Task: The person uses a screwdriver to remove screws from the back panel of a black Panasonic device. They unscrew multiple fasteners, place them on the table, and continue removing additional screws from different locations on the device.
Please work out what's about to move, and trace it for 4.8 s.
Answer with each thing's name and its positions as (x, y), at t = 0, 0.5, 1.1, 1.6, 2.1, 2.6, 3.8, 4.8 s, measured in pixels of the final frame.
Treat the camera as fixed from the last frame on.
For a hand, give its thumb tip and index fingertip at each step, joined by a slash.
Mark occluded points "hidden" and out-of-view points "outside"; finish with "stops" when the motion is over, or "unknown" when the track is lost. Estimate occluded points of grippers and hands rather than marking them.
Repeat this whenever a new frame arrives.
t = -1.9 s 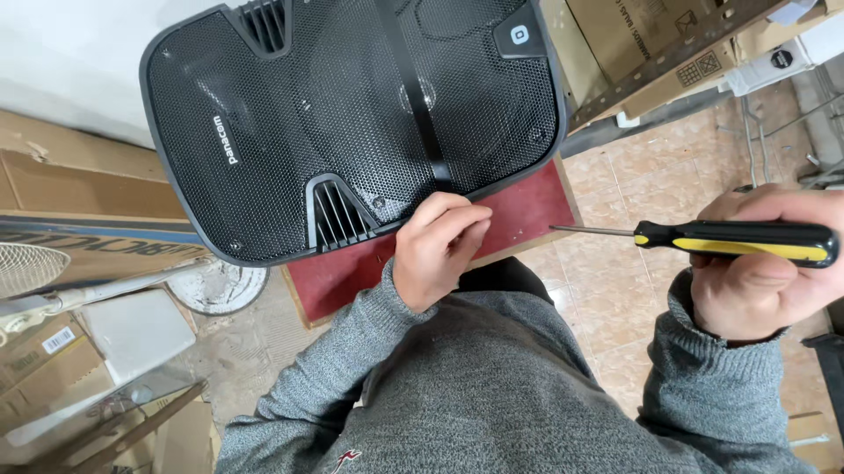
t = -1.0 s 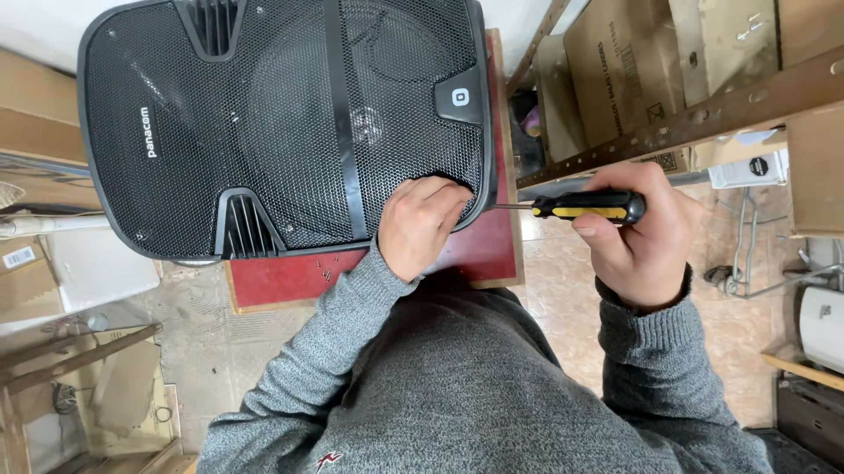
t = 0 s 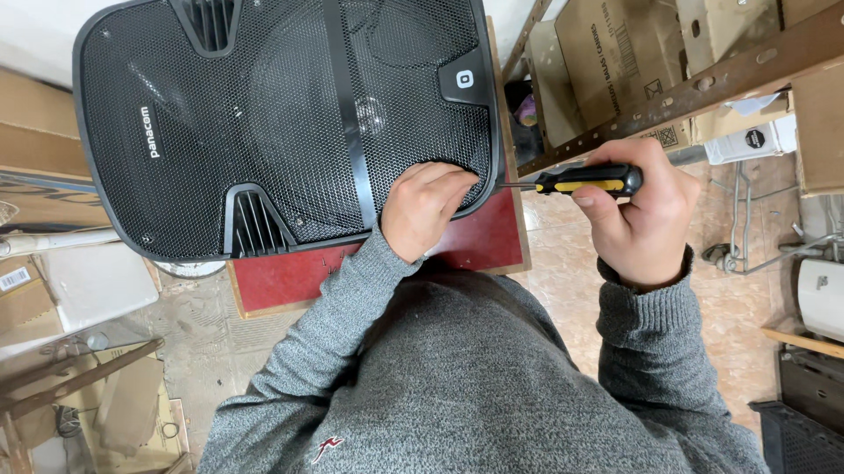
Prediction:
black and yellow screwdriver: (580, 182) (588, 181) (580, 175) (563, 173) (552, 171) (547, 170) (528, 171) (522, 160)
left hand: (467, 185)/(475, 178) (470, 179)/(478, 174) (478, 176)/(480, 174) (476, 175)/(482, 179) (471, 177)/(485, 162) stops
right hand: (584, 193)/(595, 160) (592, 193)/(602, 159) (582, 186)/(596, 153) (547, 181)/(575, 148) (539, 180)/(564, 150) (535, 179)/(559, 149) (570, 182)/(537, 148) (473, 182)/(587, 179)

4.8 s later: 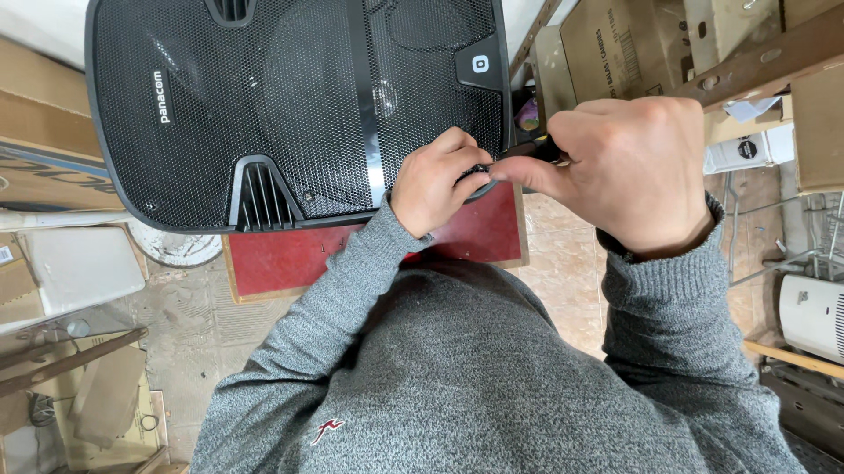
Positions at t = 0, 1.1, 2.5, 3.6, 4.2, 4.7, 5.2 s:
black and yellow screwdriver: (534, 150) (525, 158) (535, 154) (528, 145) (524, 155) (514, 162) (527, 152)
right hand: (484, 169)/(597, 171) (486, 182)/(571, 167) (496, 154)/(596, 173) (500, 160)/(560, 149) (486, 163)/(540, 138) (528, 181)/(510, 141) (484, 160)/(575, 164)

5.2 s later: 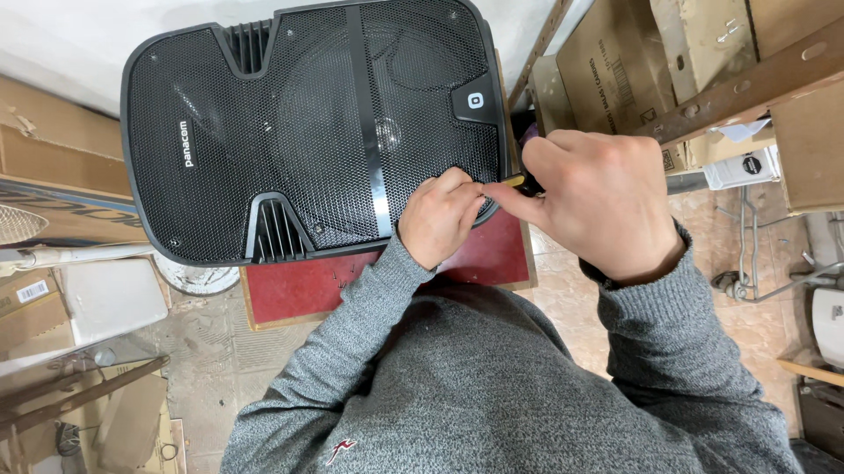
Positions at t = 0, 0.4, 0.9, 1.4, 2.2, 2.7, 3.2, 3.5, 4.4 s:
right hand: (478, 190)/(565, 192) (477, 216)/(520, 154) (553, 177)/(510, 171) (496, 190)/(568, 192) (522, 213)/(495, 184) (493, 209)/(543, 193) (477, 197)/(505, 142) (516, 216)/(495, 195) (496, 193)/(537, 177)

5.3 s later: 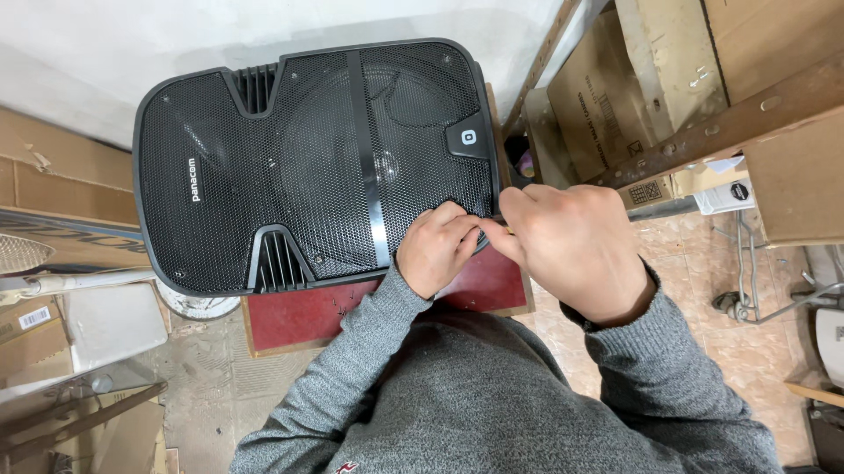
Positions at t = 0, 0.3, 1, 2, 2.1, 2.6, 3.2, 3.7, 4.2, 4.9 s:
left hand: (478, 230)/(479, 224) (479, 231)/(479, 221) (480, 230)/(479, 220) (460, 231)/(484, 216) (477, 231)/(485, 219) (473, 228)/(479, 222) (468, 221)/(481, 216) (472, 226)/(477, 222) (481, 227)/(484, 221) (479, 229)/(480, 219)
right hand: (478, 229)/(529, 231) (478, 227)/(504, 193) (472, 240)/(539, 230) (477, 236)/(511, 209) (507, 243)/(488, 211) (462, 236)/(532, 231) (486, 231)/(547, 228) (450, 223)/(536, 241) (499, 240)/(538, 237) (481, 212)/(548, 239)

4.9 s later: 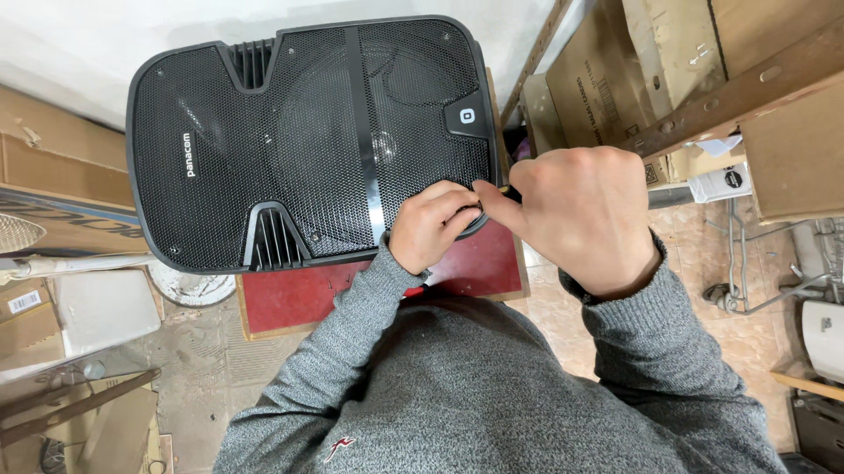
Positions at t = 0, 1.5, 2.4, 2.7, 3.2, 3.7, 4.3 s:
black and yellow screwdriver: (508, 191) (492, 193) (496, 204) (465, 245) (389, 303) (396, 319) (411, 312)
left hand: (476, 206)/(477, 197) (476, 207)/(476, 202) (469, 204)/(473, 196) (439, 206)/(441, 199) (282, 276)/(284, 280) (338, 287)/(331, 288) (342, 289)/(338, 285)
right hand: (478, 185)/(545, 213) (483, 208)/(518, 193) (503, 189)/(545, 205) (478, 223)/(515, 241) (408, 313)/(417, 305) (410, 327)/(416, 318) (422, 322)/(430, 314)

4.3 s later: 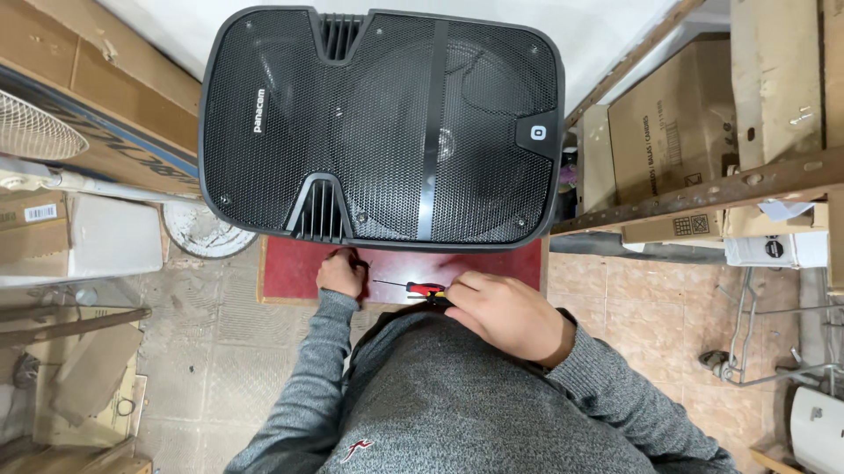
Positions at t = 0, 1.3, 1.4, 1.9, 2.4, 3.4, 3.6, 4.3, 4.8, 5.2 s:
black and yellow screwdriver: (440, 299) (603, 299) (604, 287) (617, 238) (622, 226) outside outside outside outside outside
small dark screw: hidden hidden hidden hidden hidden (540, 54) (544, 49) (552, 22) (554, 16) (552, 14)
left hand: (358, 267)/(355, 262) outside outside (531, 4)/(539, 4) (539, 38)/(544, 39) (541, 54)/(547, 55) (544, 55)/(547, 58) (543, 54)/(548, 55) (543, 51)/(546, 53) (543, 47)/(544, 48)
right hand: (450, 311)/(458, 305) (619, 302)/(619, 290) (618, 285)/(619, 274) (629, 236)/(638, 222) (639, 223)/(645, 213) outside outside outside outside outside

